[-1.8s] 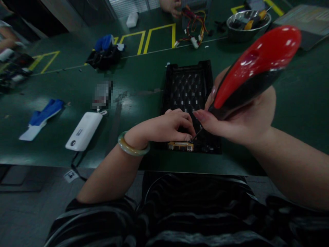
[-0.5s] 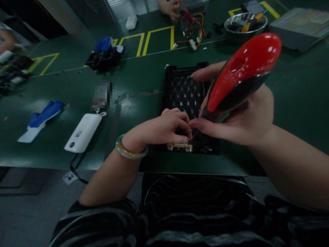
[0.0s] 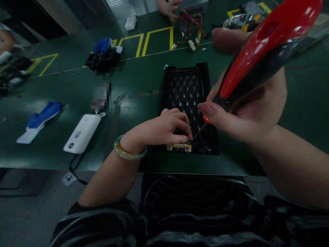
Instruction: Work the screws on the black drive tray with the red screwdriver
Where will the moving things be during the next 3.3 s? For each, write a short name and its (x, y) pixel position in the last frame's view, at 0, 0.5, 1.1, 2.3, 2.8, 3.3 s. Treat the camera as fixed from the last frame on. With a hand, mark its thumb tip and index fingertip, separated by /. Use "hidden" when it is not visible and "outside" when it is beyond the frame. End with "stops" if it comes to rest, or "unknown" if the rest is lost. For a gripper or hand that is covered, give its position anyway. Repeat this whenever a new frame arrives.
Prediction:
red and black screwdriver: (257, 63) (269, 50) (220, 80) (221, 78) (217, 76) (217, 75)
left hand: (189, 139)/(191, 141) (185, 129)/(188, 130) (195, 134)/(196, 135) (193, 137)/(195, 139) (198, 143)/(195, 143) (197, 142)/(194, 142)
right hand: (202, 113)/(221, 43) (216, 91)/(240, 30) (194, 108)/(205, 66) (196, 104)/(204, 73) (200, 103)/(203, 68) (200, 103)/(204, 68)

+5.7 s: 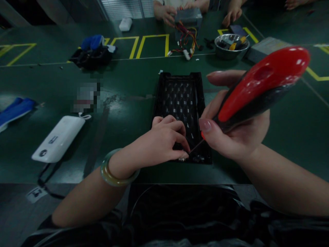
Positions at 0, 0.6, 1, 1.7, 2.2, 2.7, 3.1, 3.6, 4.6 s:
red and black screwdriver: (252, 95) (266, 95) (244, 102) (217, 111) (220, 111) (220, 118) (263, 66) (212, 99) (184, 121)
left hand: (190, 157)/(188, 153) (191, 157)/(188, 153) (190, 156)/(190, 148) (191, 160)/(188, 150) (191, 163)/(187, 151) (190, 162)/(188, 151) (189, 162)/(187, 152) (173, 114)/(175, 115) (162, 101)/(157, 88)

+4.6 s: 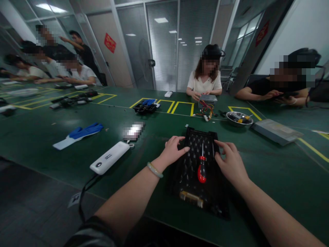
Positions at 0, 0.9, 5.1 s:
left hand: (188, 148)/(186, 139) (176, 131)/(173, 142) (185, 140)/(184, 150)

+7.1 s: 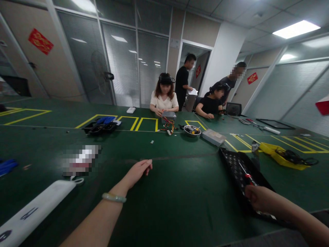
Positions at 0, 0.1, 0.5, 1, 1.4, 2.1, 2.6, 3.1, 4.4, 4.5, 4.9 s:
black drive tray: (247, 181) (247, 181) (247, 181) (247, 181) (247, 181) (250, 183) (210, 185) (166, 173) stops
small connector circuit board: (266, 215) (266, 215) (266, 215) (266, 215) (266, 215) (266, 215) (266, 215) (266, 215) (157, 191) stops
left hand: (151, 160)/(151, 169) (151, 160)/(151, 169) (151, 160)/(151, 169) (151, 160)/(152, 170) (152, 161)/(152, 170) (152, 161)/(152, 170) (152, 162)/(155, 163) (153, 163)/(149, 152) (162, 181)/(160, 181) (162, 183)/(160, 182) (161, 179)/(160, 181)

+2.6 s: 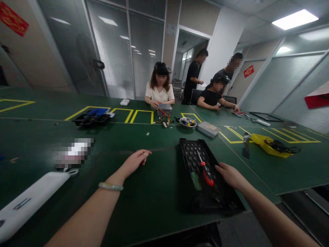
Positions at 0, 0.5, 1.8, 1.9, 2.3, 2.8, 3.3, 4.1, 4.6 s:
black drive tray: (204, 172) (162, 163) stops
small connector circuit board: (196, 181) (196, 181) (153, 180) (152, 181) (153, 182) (154, 180) (158, 173) (167, 168) (165, 169)
left hand: (148, 152)/(151, 154) (149, 153)/(144, 143) (158, 170)/(156, 170) (158, 172)/(156, 171) (157, 168)/(156, 170) (159, 183)/(157, 177) (160, 171)/(157, 172) (162, 169)/(163, 157) (162, 171)/(161, 163)
right hand: (214, 166)/(217, 172) (174, 160)/(177, 161) (174, 165)/(172, 164) (173, 163)/(172, 163) (168, 168)/(167, 168) (164, 176)/(163, 175) (166, 169)/(164, 164) (169, 163)/(165, 161) (169, 163)/(167, 160)

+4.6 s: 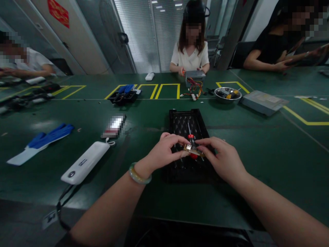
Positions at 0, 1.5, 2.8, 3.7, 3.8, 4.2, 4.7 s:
small connector circuit board: (193, 150) (192, 150) (187, 178) stops
left hand: (191, 155)/(190, 145) (186, 150)/(193, 136) (177, 135)/(180, 129) (178, 136)/(181, 129) (178, 137)/(181, 129) (178, 138)/(182, 130) (178, 139)/(182, 132)
right hand: (200, 147)/(197, 143) (199, 153)/(197, 147) (195, 173)/(195, 175) stops

